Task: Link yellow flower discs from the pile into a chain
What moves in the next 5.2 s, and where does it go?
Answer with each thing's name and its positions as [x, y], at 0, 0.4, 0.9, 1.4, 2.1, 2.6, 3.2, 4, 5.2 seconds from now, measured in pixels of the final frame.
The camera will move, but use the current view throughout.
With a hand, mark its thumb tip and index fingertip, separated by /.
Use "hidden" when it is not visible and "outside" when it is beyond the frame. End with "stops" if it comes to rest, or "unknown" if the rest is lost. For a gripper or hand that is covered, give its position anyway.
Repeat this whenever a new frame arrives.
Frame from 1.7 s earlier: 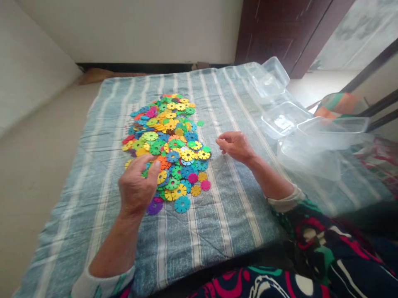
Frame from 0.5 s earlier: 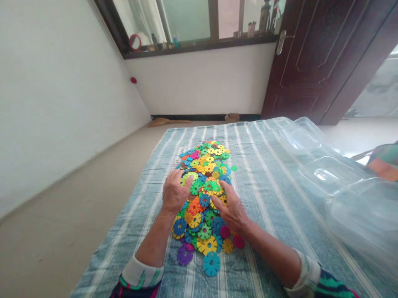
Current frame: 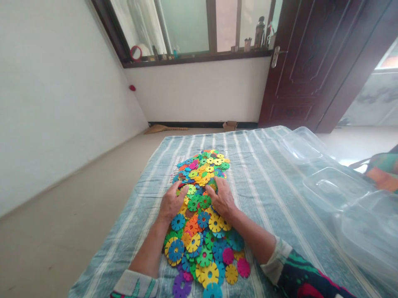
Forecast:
yellow flower disc: hidden hidden hidden hidden hidden [213, 155] [217, 154] [244, 151] [255, 153]
left hand: [187, 187]/[184, 183] [184, 186]/[184, 184] [182, 176]/[181, 174] [175, 176]/[178, 175] stops
right hand: [207, 188]/[211, 179] [199, 195]/[198, 190] [217, 175]/[216, 175] [215, 168]/[213, 168] [210, 162]/[210, 157] [213, 158]/[214, 152] [218, 159]/[216, 153] [245, 153]/[242, 147] [230, 159]/[224, 157]

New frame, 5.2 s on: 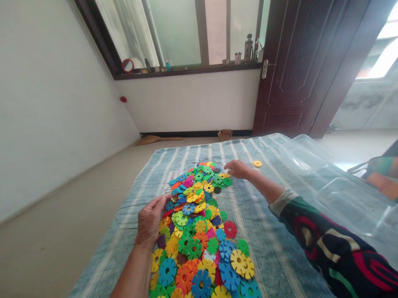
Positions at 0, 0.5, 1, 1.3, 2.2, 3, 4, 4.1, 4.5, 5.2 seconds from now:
yellow flower disc: [222, 175] [221, 175] [232, 165] [258, 162] [256, 163] stops
right hand: [230, 172]/[223, 170] [224, 178]/[217, 176] [234, 163]/[232, 160] [262, 159]/[259, 157] [255, 166]/[255, 159] [213, 193]/[207, 194] [203, 190]/[204, 185] [203, 191]/[203, 187] [199, 194]/[199, 187] [200, 193]/[198, 188]

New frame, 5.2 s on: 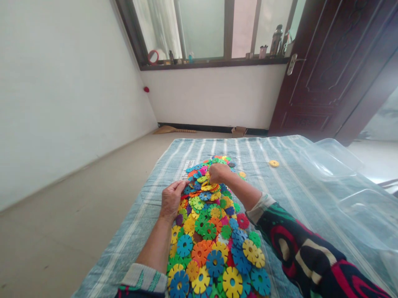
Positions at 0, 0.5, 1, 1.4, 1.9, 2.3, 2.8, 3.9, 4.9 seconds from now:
yellow flower disc: hidden hidden hidden hidden hidden hidden [214, 186] [215, 181] [214, 177]
right hand: [214, 182]/[211, 177] [214, 183]/[212, 177] [219, 181]/[218, 179] [219, 180]/[214, 175] [218, 175]/[215, 175] [214, 177]/[213, 175] [213, 177]/[211, 172] [222, 184]/[213, 178] [218, 184]/[211, 176]

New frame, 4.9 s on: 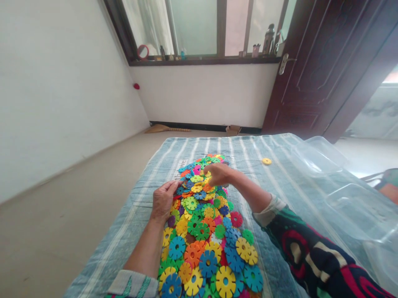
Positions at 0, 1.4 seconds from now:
yellow flower disc: [208, 177] [255, 167]
right hand: [212, 185]/[204, 176] [256, 168]/[256, 168]

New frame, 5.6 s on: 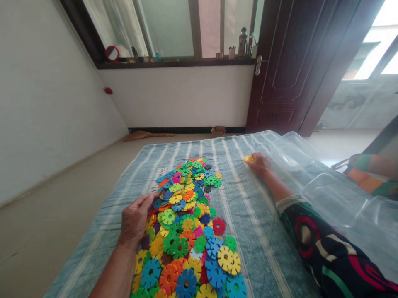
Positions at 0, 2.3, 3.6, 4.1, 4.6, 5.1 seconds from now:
yellow flower disc: hidden hidden hidden [204, 211] [206, 214] [216, 203]
right hand: [248, 161]/[250, 159] [249, 166]/[251, 158] [251, 165]/[252, 159] [213, 191]/[216, 193] [204, 213]/[210, 215] [215, 199]/[221, 203]

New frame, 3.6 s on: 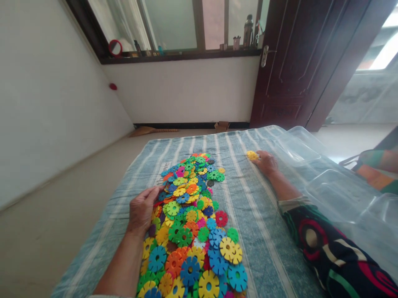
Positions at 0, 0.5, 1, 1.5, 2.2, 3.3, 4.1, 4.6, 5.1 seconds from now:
yellow flower disc: hidden [206, 204] [208, 207] [217, 197] [217, 197] [207, 197] [233, 171] [253, 157] [252, 157]
left hand: [159, 189]/[161, 188] [159, 191]/[164, 189] [160, 191]/[164, 189] [160, 190]/[164, 189] [197, 203]/[194, 201] [203, 196]/[206, 196] [197, 191]/[199, 192] [165, 183]/[166, 184] [163, 184]/[163, 185]
right hand: [253, 160]/[255, 154] [215, 185]/[217, 187] [206, 206]/[211, 208] [217, 192]/[223, 196] [215, 192]/[220, 197] [210, 195]/[212, 197] [236, 170]/[236, 170] [257, 155]/[255, 155] [255, 158]/[255, 155]

